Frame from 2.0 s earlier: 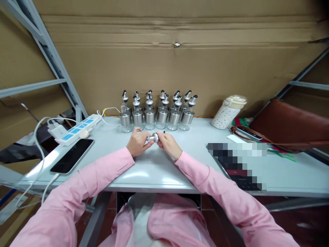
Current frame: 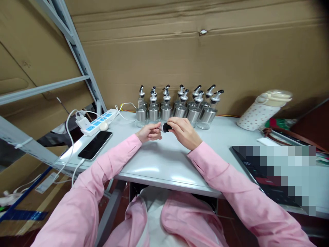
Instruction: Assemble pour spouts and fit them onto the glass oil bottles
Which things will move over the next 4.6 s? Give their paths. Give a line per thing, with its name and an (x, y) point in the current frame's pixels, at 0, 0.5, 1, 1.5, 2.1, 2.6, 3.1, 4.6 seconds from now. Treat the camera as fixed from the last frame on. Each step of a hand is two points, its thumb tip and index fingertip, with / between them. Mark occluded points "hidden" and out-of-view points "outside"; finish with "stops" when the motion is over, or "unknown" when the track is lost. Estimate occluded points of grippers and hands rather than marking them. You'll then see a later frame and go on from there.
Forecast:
silver pour spout: (161, 127) (155, 122) (160, 130) stops
black round spout stopper: (167, 128) (191, 114) (168, 130) (159, 145) stops
left hand: (160, 122)/(152, 132) (155, 119)/(151, 127) (158, 132)/(159, 131) (157, 134)/(160, 130) (158, 134)/(159, 130) (158, 134)/(160, 130) (157, 135)/(158, 133) (155, 134)/(158, 130)
right hand: (169, 130)/(165, 126) (189, 119)/(183, 112) (172, 130)/(167, 128) (190, 152)/(182, 148) (309, 147)/(295, 147) (295, 137)/(284, 140) (178, 137)/(172, 137) (187, 130)/(180, 130)

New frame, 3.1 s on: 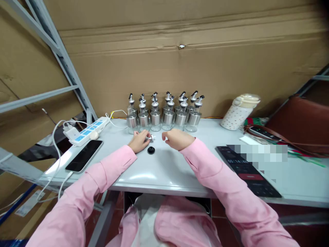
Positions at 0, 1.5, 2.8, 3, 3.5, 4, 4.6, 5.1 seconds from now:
silver pour spout: (151, 139) (150, 138) (152, 146) stops
black round spout stopper: (151, 150) (151, 150) (156, 137) stops
left hand: (149, 140)/(149, 139) (146, 140)/(150, 136) (150, 143)/(154, 141) (151, 141)/(154, 140) (156, 149)/(155, 138) (157, 148)/(155, 141) (154, 139)/(154, 138) (147, 131)/(146, 126)
right hand: (167, 141)/(163, 142) (176, 134)/(170, 135) (166, 133)/(159, 131) (176, 127)/(170, 125) (168, 134)/(163, 134) (160, 143)/(159, 145) (163, 137)/(160, 139) (171, 110)/(169, 106)

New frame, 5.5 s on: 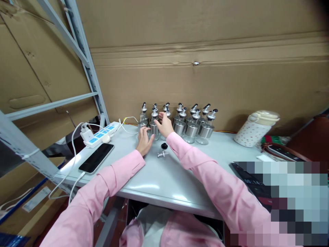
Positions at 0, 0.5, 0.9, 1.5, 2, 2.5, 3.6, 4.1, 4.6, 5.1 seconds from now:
glass oil bottle with steel sleeve: (155, 128) (152, 131) (146, 137) (152, 154) (170, 162) (169, 161) (170, 161) (156, 139) (156, 138) (155, 133)
silver pour spout: (155, 113) (152, 116) (146, 122) (152, 132) (175, 140) (174, 140) (187, 141) (211, 124) (208, 125) (205, 125)
small black spout cap: hidden hidden hidden hidden (180, 134) (180, 135) (196, 137) (221, 124) (219, 124) (215, 124)
black round spout stopper: hidden hidden hidden hidden hidden hidden (181, 148) (203, 128) (200, 129) (198, 130)
left hand: (153, 135)/(150, 129) (155, 137)/(149, 132) (155, 135)/(143, 127) (147, 135)/(148, 129) (174, 173)/(172, 147) (173, 170)/(169, 149) (172, 176)/(174, 150) (161, 147)/(151, 129) (160, 141)/(151, 126) (151, 140)/(149, 124)
right hand: (154, 121)/(157, 114) (148, 119)/(151, 117) (143, 125)/(144, 121) (148, 135)/(149, 137) (169, 143)/(165, 142) (170, 142)/(165, 140) (192, 145)/(182, 140) (217, 125)/(205, 122) (211, 125)/(200, 119) (208, 127)/(198, 120)

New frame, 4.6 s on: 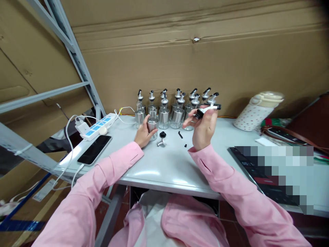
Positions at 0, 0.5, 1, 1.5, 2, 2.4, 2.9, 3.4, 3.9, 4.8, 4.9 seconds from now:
glass oil bottle with steel sleeve: (153, 126) (152, 122) (152, 118) stops
silver pour spout: (208, 109) (205, 110) (201, 111) (169, 126) (166, 134) (161, 138) (157, 136) (160, 136) (162, 139) stops
black spout lever: hidden hidden hidden (171, 123) (168, 131) (163, 135) (180, 130) (185, 133) (186, 133) (181, 133) (181, 133)
small black spout cap: (219, 107) (215, 108) (211, 109) (176, 123) hidden hidden hidden (162, 132) stops
black round spout stopper: (198, 115) (196, 116) (192, 118) hidden hidden hidden hidden hidden hidden hidden hidden
left hand: (157, 130)/(148, 115) (149, 130)/(146, 113) (150, 132)/(153, 123) (164, 138)/(164, 130) (167, 142)/(164, 135) (168, 143)/(162, 139) (164, 140)/(158, 137) (166, 141)/(161, 140) (167, 145)/(163, 142) stops
right hand: (211, 109)/(199, 103) (207, 110)/(197, 104) (202, 112)/(193, 108) (166, 131)/(170, 130) (164, 135)/(165, 130) (160, 140)/(162, 135) (178, 122)/(177, 126) (192, 132)/(187, 132) (190, 136)/(188, 136) (184, 132)/(181, 134) (183, 133)/(181, 133)

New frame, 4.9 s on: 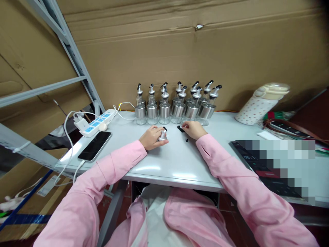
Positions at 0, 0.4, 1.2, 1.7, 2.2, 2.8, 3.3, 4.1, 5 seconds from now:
small black spout cap: (164, 128) (165, 128) (164, 128) (164, 128) (163, 128) hidden hidden (186, 140) hidden
left hand: (167, 142)/(165, 138) (169, 142)/(165, 139) (169, 143)/(165, 139) (168, 140)/(164, 137) (167, 145)/(163, 141) (168, 144)/(162, 139) (167, 140)/(162, 137) (167, 142)/(162, 138) (165, 141)/(168, 131)
right hand: (184, 128)/(182, 128) (182, 131)/(179, 130) (185, 133)/(179, 132) (182, 130)/(180, 132) (165, 132)/(164, 135) (171, 125)/(175, 134) (183, 132)/(186, 131) (189, 143)/(184, 141) (167, 138)/(164, 137)

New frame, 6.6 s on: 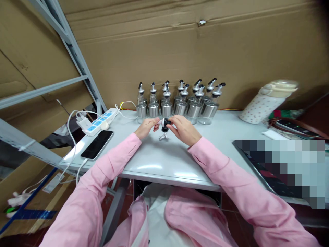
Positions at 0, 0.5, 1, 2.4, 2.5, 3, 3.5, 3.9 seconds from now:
silver pour spout: (163, 137) (163, 137) (163, 137) (171, 144) stops
silver pour spout: (161, 122) (152, 118) (163, 132) hidden hidden (161, 141) stops
black round spout stopper: (166, 121) (190, 108) (174, 132) (170, 130) stops
left hand: (160, 117)/(154, 129) (148, 113)/(148, 123) (163, 134)/(163, 130) (172, 149)/(173, 145) (170, 148)/(172, 145) (159, 126)/(160, 120) (153, 123)/(153, 116) (151, 130)/(156, 121)
right hand: (166, 126)/(165, 124) (190, 111)/(187, 107) (177, 132)/(172, 131) (174, 129)/(170, 131) (174, 126)/(171, 125) (166, 94)/(169, 88) (170, 90)/(169, 86) (183, 80)/(179, 70)

